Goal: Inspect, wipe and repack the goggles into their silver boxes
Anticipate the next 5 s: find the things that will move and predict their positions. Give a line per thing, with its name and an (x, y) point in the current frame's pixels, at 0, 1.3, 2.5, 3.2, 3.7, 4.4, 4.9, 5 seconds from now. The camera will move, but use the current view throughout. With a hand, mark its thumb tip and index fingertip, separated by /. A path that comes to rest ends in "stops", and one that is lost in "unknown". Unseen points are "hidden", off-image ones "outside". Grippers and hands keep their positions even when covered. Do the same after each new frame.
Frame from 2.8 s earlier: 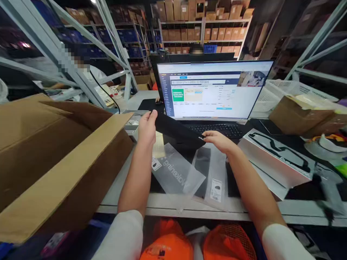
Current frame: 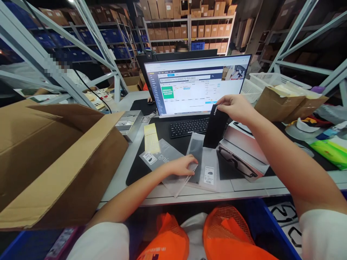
black goggle strap: (215, 126) (220, 84) (237, 47) (218, 25) (211, 37) (201, 83) (199, 119) (198, 124)
frosted plastic bag with logo: (167, 165) (186, 126) (192, 119) (209, 127) (211, 135) (208, 122) (209, 125) (207, 127)
left hand: (194, 175)/(198, 166) (173, 95)/(179, 95) (178, 101)/(189, 101) (192, 113)/(195, 110) (191, 117)/(192, 112) (191, 115)/(192, 111) (190, 113)/(193, 107) (190, 112)/(194, 107)
right hand: (216, 108)/(216, 107) (229, 48)/(224, 43) outside outside outside (200, 43)/(193, 42) (195, 97)/(190, 99) (195, 103)/(191, 104)

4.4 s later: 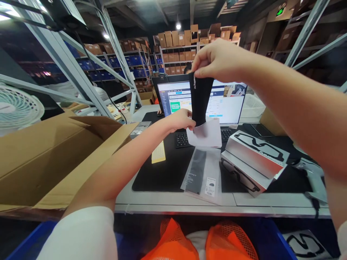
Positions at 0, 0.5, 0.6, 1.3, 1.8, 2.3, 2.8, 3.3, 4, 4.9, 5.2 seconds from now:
black goggle strap: (200, 103) (201, 131) (200, 136) (197, 138) (202, 144) (187, 142) (176, 140) (196, 133) (214, 119) (201, 123) (203, 123)
frosted plastic bag with logo: (205, 134) (205, 136) (204, 138) (198, 127) (206, 124) (203, 127) (204, 144) (194, 137) (211, 123) (201, 126) (200, 128)
left hand: (193, 127)/(194, 123) (192, 125)/(195, 120) (192, 125)/(196, 120) (192, 113)/(192, 109) (186, 144)/(184, 139) (178, 144)/(184, 144) (175, 130)/(172, 136) (199, 114)/(190, 114) (205, 96)/(196, 97) (191, 97)/(185, 100) (183, 99)/(180, 103)
right hand: (199, 75)/(193, 74) (196, 113)/(192, 114) (196, 117)/(194, 118) (205, 117)/(202, 114) (216, 97)/(219, 101) (229, 115)/(232, 116) (232, 167)/(231, 170) (211, 177)/(208, 171) (216, 167)/(212, 161) (211, 153)/(211, 146) (220, 149)/(217, 150)

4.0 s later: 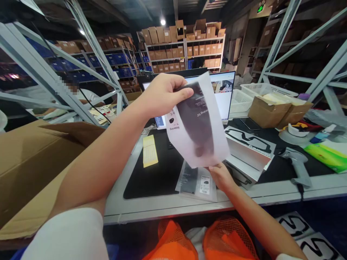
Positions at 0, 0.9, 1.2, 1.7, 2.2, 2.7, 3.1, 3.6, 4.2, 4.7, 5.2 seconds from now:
black goggle strap: (195, 120) (186, 124) (188, 124) (183, 157) (174, 149) (178, 165) (174, 162) (177, 158) stops
frosted plastic bag with logo: (196, 123) (188, 126) (186, 129) (182, 161) (179, 153) (180, 168) stops
left hand: (189, 94)/(180, 95) (175, 96)/(170, 100) (168, 99)/(165, 103) (164, 148)/(162, 151) (153, 139)/(153, 141) (165, 158)/(162, 161) (191, 166)/(193, 158) (195, 172)/(198, 162) (176, 165)/(176, 156) (203, 171)/(205, 162) (208, 187)/(204, 179)
right hand: (209, 165)/(205, 159) (203, 152)/(202, 144) (211, 147)/(208, 148) (200, 156)/(198, 158) (205, 155)/(204, 155) (201, 164)/(200, 164) (202, 160)/(202, 163) (206, 158)/(203, 159) (196, 180)/(197, 166) (200, 182)/(200, 167) (208, 180)/(206, 181)

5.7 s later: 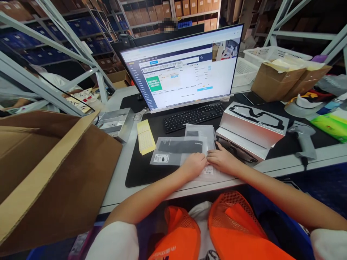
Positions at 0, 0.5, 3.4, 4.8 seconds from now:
black goggle strap: (180, 147) (181, 161) (191, 153) (191, 153)
frosted plastic bag with logo: (179, 152) (178, 166) (197, 154) (197, 154)
gray barcode scanner: (304, 137) (304, 137) (300, 178) (239, 172)
left hand: (209, 164)/(203, 163) (206, 188)/(199, 191) (194, 159)/(196, 149) (192, 161)/(195, 150)
right hand: (208, 162)/(208, 163) (211, 158)/(208, 157) (282, 199)/(266, 181) (252, 185)/(248, 184)

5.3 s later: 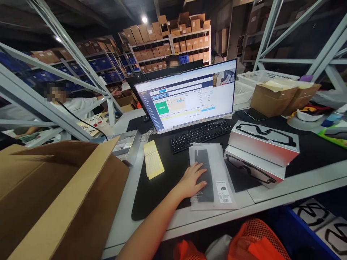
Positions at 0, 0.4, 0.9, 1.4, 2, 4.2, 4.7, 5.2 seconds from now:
black goggle strap: (203, 175) (203, 175) (207, 174) (211, 175) (218, 174) hidden hidden hidden
frosted plastic bag with logo: (211, 176) (211, 176) (216, 175) (220, 177) (227, 177) hidden hidden hidden
frosted bag containing a black strap: (214, 173) (214, 173) (217, 176) (224, 179) (233, 180) hidden hidden hidden
gray barcode scanner: (294, 174) (313, 161) (331, 149) stops
silver goggle box: (264, 142) (264, 142) (264, 142) (264, 142) (264, 142) (264, 142) (264, 142) (256, 139)
left hand: (206, 183)/(206, 170) (204, 179)/(204, 167) (200, 167)/(195, 157) (207, 160)/(202, 161) (211, 162)/(206, 159) unknown

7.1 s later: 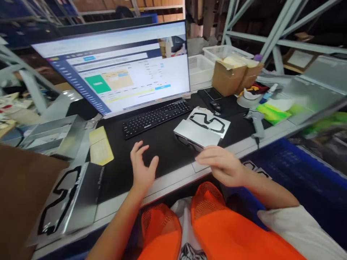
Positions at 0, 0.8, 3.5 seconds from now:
silver goggle box: hidden (196, 153) (27, 209)
left hand: (157, 156)/(150, 147) (179, 182)/(162, 144) (182, 117)/(187, 117)
right hand: (213, 169)/(198, 170) (214, 164)/(212, 146) (226, 127)/(227, 122)

